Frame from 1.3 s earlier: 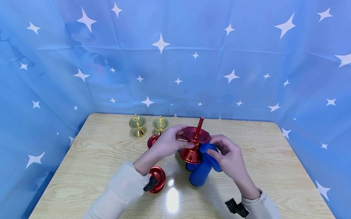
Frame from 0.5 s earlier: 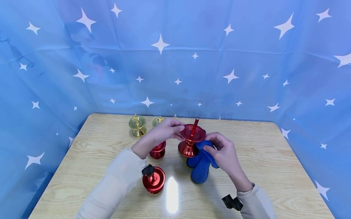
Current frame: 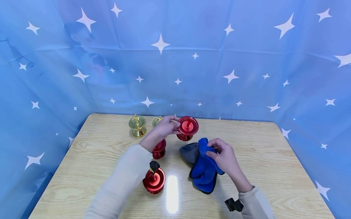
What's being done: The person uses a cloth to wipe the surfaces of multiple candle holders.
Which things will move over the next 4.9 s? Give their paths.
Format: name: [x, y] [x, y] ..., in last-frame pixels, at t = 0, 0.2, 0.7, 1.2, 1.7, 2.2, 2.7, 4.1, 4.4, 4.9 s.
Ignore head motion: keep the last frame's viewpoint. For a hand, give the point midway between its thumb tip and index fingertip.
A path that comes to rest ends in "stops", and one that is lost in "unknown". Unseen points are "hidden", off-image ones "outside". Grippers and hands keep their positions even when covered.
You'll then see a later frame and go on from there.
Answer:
gold candle holder: [157, 122] [157, 122] [157, 122] [157, 122] [157, 122] [157, 122] [157, 122] [166, 115] [184, 129] [192, 143]
blue and gray cloth: [202, 165] [203, 168] [204, 169] [204, 170] [204, 170] [204, 170] [205, 170] [212, 157] [213, 147] [208, 160]
left hand: [186, 123] [185, 123] [186, 125] [184, 130] [186, 130] [181, 113] [161, 111] [165, 114] [182, 127] [191, 140]
right hand: [211, 150] [212, 153] [211, 156] [211, 157] [211, 157] [212, 157] [212, 157] [223, 144] [227, 135] [211, 141]

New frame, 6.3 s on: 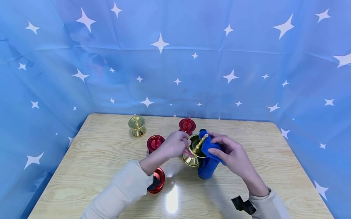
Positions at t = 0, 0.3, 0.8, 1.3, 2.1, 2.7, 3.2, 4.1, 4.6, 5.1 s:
gold candle holder: [195, 150] [196, 151] [196, 156] [196, 156] [194, 156] [195, 161] [196, 149] [197, 157] [195, 152] [200, 164]
blue and gray cloth: [210, 156] [209, 154] [208, 156] [211, 159] [210, 161] [213, 164] [216, 153] [208, 161] [205, 162] [209, 166]
left hand: [196, 143] [198, 145] [201, 149] [199, 147] [200, 145] [202, 149] [196, 143] [199, 148] [195, 142] [200, 150]
right hand: [215, 147] [208, 146] [206, 150] [212, 144] [206, 151] [210, 154] [224, 135] [211, 146] stops

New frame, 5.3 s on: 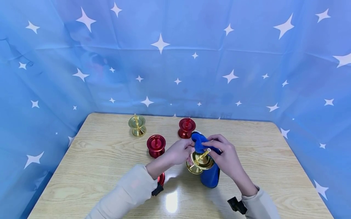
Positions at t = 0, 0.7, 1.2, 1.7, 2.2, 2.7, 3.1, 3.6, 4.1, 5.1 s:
gold candle holder: [200, 161] [197, 161] [196, 156] [195, 150] [196, 155] [193, 148] [193, 150] [193, 161] [191, 140] [194, 141]
blue and gray cloth: [210, 164] [206, 166] [206, 164] [203, 163] [204, 163] [205, 160] [202, 165] [206, 164] [206, 164] [203, 166]
left hand: [200, 149] [199, 147] [198, 149] [196, 145] [198, 150] [195, 141] [194, 142] [195, 146] [188, 130] [195, 135]

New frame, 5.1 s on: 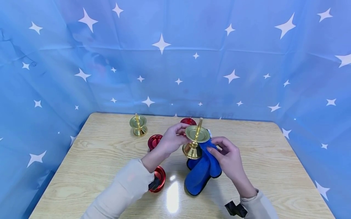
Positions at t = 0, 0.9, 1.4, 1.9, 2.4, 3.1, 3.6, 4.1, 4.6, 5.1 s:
left hand: [196, 134] [201, 139] [202, 143] [200, 146] [200, 145] [199, 144] [199, 142] [200, 145] [199, 142] [201, 147]

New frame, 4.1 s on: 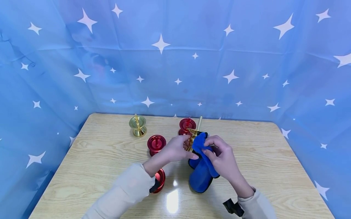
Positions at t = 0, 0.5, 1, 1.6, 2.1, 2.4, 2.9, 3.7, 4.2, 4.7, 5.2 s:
left hand: [199, 145] [199, 143] [201, 148] [197, 141] [198, 143] [198, 143] [200, 141] [200, 144] [197, 140] [197, 129] [193, 133]

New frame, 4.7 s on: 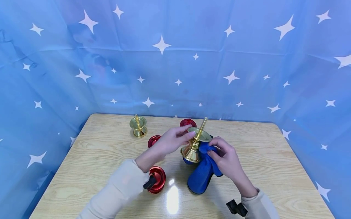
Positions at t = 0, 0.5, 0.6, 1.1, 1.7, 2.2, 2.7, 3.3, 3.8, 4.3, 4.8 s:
gold candle holder: [195, 145] [191, 144] [190, 144] [175, 123] [159, 121] [161, 128] stops
blue and gray cloth: [205, 166] [204, 167] [204, 167] [201, 164] [203, 172] [202, 173] [202, 173] [203, 173] [203, 173] [203, 174] [205, 167]
left hand: [198, 130] [193, 133] [192, 132] [172, 116] [157, 119] [158, 126] [158, 126] [146, 118] [133, 126] [138, 128] [140, 117]
right hand: [212, 149] [208, 148] [208, 148] [212, 148] [217, 157] [216, 159] [216, 159] [216, 159] [216, 159] [217, 159] [220, 150]

